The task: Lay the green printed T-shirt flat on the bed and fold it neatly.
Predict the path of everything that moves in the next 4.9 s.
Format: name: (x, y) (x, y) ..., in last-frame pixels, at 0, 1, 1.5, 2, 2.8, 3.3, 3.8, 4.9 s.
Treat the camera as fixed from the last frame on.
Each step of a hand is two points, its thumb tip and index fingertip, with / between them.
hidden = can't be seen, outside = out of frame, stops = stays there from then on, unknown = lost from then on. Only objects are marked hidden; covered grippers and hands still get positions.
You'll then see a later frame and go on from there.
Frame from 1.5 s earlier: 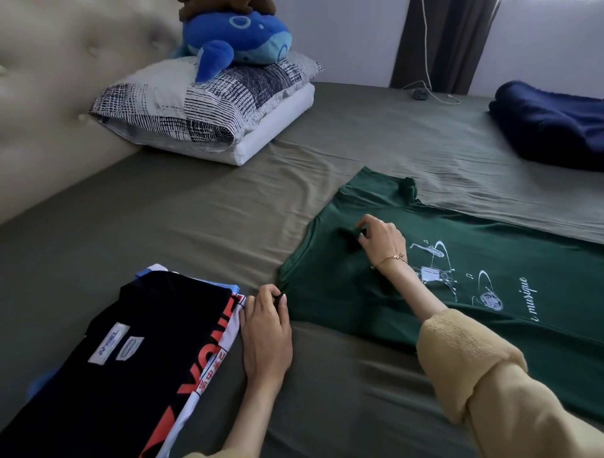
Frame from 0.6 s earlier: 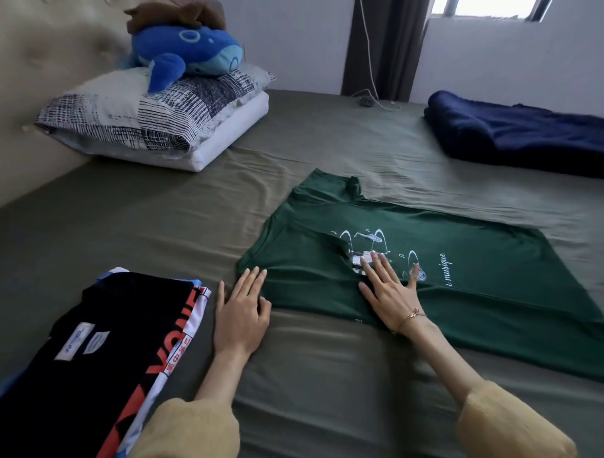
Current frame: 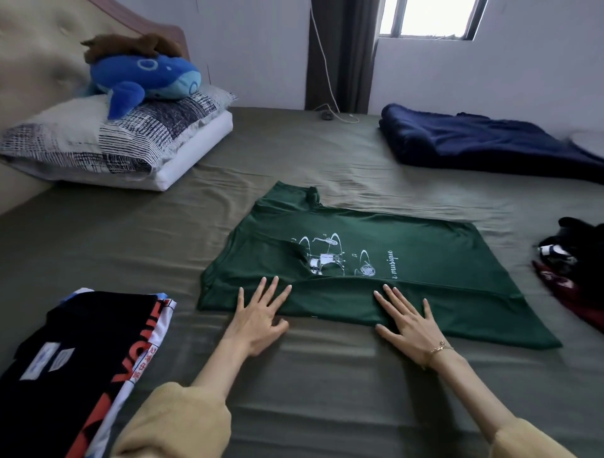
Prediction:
green printed T-shirt: (363, 269) (377, 285) (394, 349) (407, 395) (404, 380) (393, 382) (393, 386) (391, 377)
left hand: (284, 318)/(289, 280) (243, 348)/(276, 296) (227, 431)/(270, 363) outside/(265, 400) (250, 356)/(264, 307) (228, 353)/(241, 333) (223, 374)/(245, 343) (293, 349)/(303, 335)
right hand: (376, 326)/(377, 284) (518, 388)/(494, 316) outside/(540, 387) outside/(574, 441) (336, 376)/(339, 367) (308, 377)/(296, 368) (280, 373)/(290, 359) (329, 366)/(337, 377)

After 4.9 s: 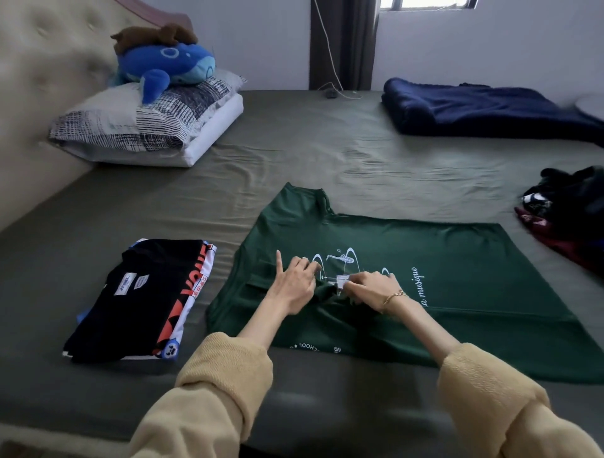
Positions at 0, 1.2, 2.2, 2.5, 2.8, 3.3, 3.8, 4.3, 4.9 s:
green printed T-shirt: (389, 288) (393, 288) (379, 294) (375, 296) (377, 294) (386, 297) (392, 299) (392, 300) (398, 305)
left hand: (313, 272)/(319, 265) (389, 289)/(377, 292) (388, 243)/(391, 230) (362, 229)/(367, 204) (351, 231)/(351, 219) (333, 261)/(340, 246) (348, 272)/(339, 264) (382, 288)/(381, 264) (304, 247)/(306, 252)
right hand: (341, 281)/(347, 293) (446, 292)/(462, 314) (482, 254)/(467, 233) (477, 231)/(462, 213) (487, 239)/(482, 233) (536, 280)/(522, 269) (554, 303)/(540, 291) (467, 292)/(468, 268) (364, 256)/(366, 252)

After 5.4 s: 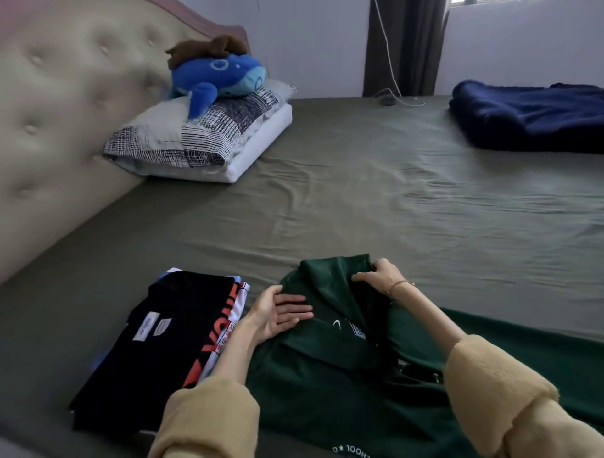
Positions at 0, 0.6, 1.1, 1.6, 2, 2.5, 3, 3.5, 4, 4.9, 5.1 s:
green printed T-shirt: (429, 378) (444, 381) (452, 391) (451, 394) (441, 391) (447, 399) (455, 402) (455, 398) (451, 398) (446, 397) (406, 382)
left hand: (282, 288)/(305, 300) (291, 300)/(292, 303) (274, 309)/(274, 316) (276, 315)/(281, 320) (270, 312)/(276, 321) (294, 323)/(286, 318) (286, 316)/(283, 320) (307, 312)/(284, 284) (554, 414)/(513, 353) (479, 371)/(480, 358) (390, 348)/(395, 344)
right hand: (351, 277)/(361, 279) (294, 354)/(266, 342) (302, 386)/(287, 349) (288, 316)/(297, 323) (316, 354)/(308, 295) (345, 340)/(338, 301) (352, 328)/(367, 313) (376, 345)/(379, 309) outside outside (507, 351)/(505, 336)

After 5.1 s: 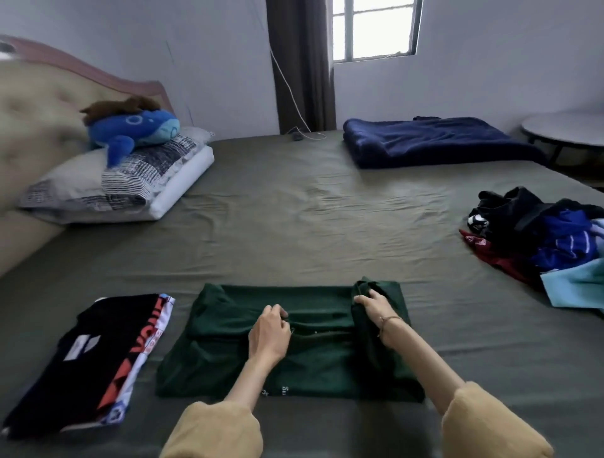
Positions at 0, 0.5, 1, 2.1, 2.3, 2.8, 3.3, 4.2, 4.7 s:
green printed T-shirt: (297, 340) (270, 337) (258, 338) (251, 342) (251, 343) (332, 349) (350, 351) (307, 351) (311, 351)
left hand: (279, 316)/(285, 314) (193, 319)/(207, 321) (200, 315)/(202, 319) (236, 322)/(241, 300) (260, 331)/(258, 306) (339, 341)/(332, 314) (324, 339)/(326, 329) (281, 331)/(284, 334) (287, 316)/(271, 319)
right hand: (354, 299)/(359, 292) (222, 312)/(236, 287) (207, 314)/(213, 302) (310, 316)/(334, 317) (311, 314)/(327, 322) (395, 324)/(409, 326) (386, 309)/(395, 305) (297, 331)/(293, 313) (324, 317)/(347, 324)

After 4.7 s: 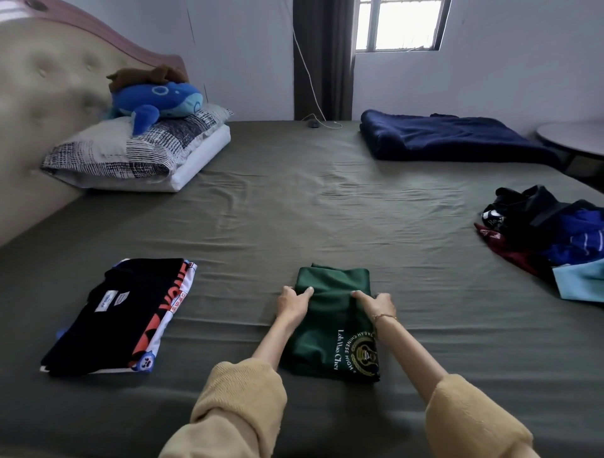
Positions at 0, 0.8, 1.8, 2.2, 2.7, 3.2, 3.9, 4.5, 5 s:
green printed T-shirt: (333, 323) (344, 231) (351, 336) (349, 330) (349, 322) (345, 326) (168, 311) (119, 311) (105, 309)
left hand: (312, 289)/(295, 291) (321, 230)/(320, 216) (319, 319)/(309, 333) (324, 289)/(301, 284) (314, 274)/(305, 275) (310, 281)/(297, 288) (158, 251)/(158, 258) (110, 273)/(101, 286) (104, 291)/(112, 292)
right hand: (349, 292)/(368, 302) (368, 221)/(370, 201) (380, 348)/(367, 350) (358, 315)/(373, 314) (356, 287)/(370, 307) (347, 287)/(361, 295) (201, 277)/(185, 288) (151, 286)/(156, 280) (152, 277)/(149, 272)

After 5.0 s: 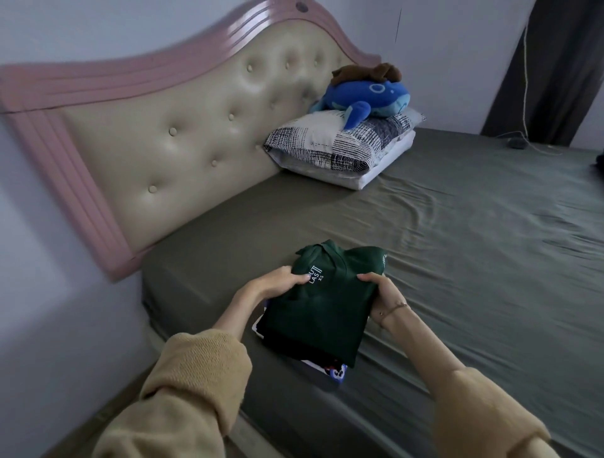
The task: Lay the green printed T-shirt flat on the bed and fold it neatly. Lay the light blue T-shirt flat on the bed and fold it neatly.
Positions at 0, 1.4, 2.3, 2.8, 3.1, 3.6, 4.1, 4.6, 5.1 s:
green printed T-shirt: (323, 302) (324, 304) (320, 304) (356, 313) stops
left hand: (310, 276)/(311, 279) (307, 256)/(293, 243) (359, 270)/(353, 247) outside outside outside outside outside outside
right hand: (355, 280)/(348, 272) (349, 269)/(357, 250) (399, 287)/(402, 257) outside outside unknown

